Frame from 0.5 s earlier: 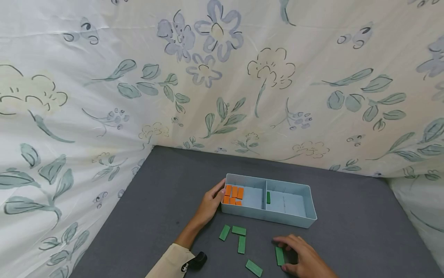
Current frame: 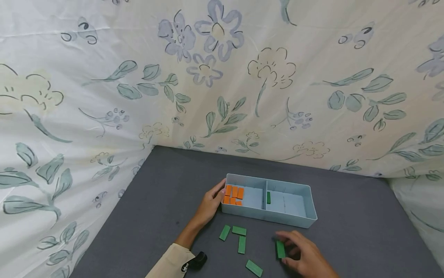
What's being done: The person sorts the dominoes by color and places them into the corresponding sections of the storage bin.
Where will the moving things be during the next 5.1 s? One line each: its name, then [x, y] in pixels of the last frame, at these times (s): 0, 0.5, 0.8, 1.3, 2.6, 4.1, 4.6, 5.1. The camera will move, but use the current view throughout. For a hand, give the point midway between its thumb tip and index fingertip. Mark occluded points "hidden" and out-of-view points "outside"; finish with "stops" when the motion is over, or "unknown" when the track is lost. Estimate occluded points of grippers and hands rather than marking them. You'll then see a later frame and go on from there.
green domino: [280, 249] [280, 240] [280, 233] [284, 219] [285, 200] [277, 197] [276, 198] [274, 199]
right hand: [279, 250] [281, 239] [282, 233] [287, 219] [289, 201] [280, 197] stops

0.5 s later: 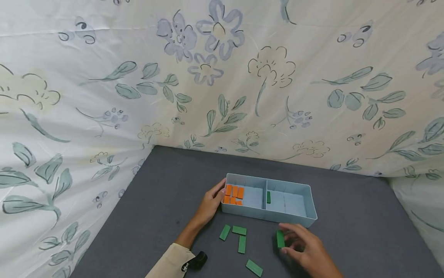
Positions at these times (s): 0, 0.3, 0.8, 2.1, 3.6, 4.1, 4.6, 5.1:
green domino: [280, 239] [281, 231] [284, 218] [285, 199] [278, 196] [276, 197] stops
right hand: [281, 238] [282, 232] [288, 218] [289, 200] [280, 196] stops

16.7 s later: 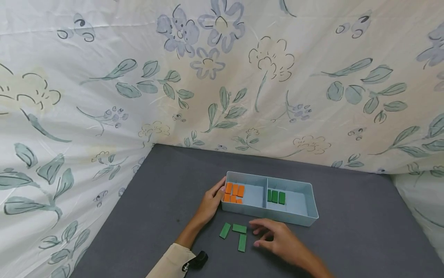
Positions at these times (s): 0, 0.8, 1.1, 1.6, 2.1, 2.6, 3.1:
green domino: [242, 242] [242, 242] [242, 242] [242, 242] [244, 241] [246, 243] [256, 233]
right hand: [252, 235] [244, 240] [241, 241] [241, 242] [242, 241] [244, 242] [255, 232]

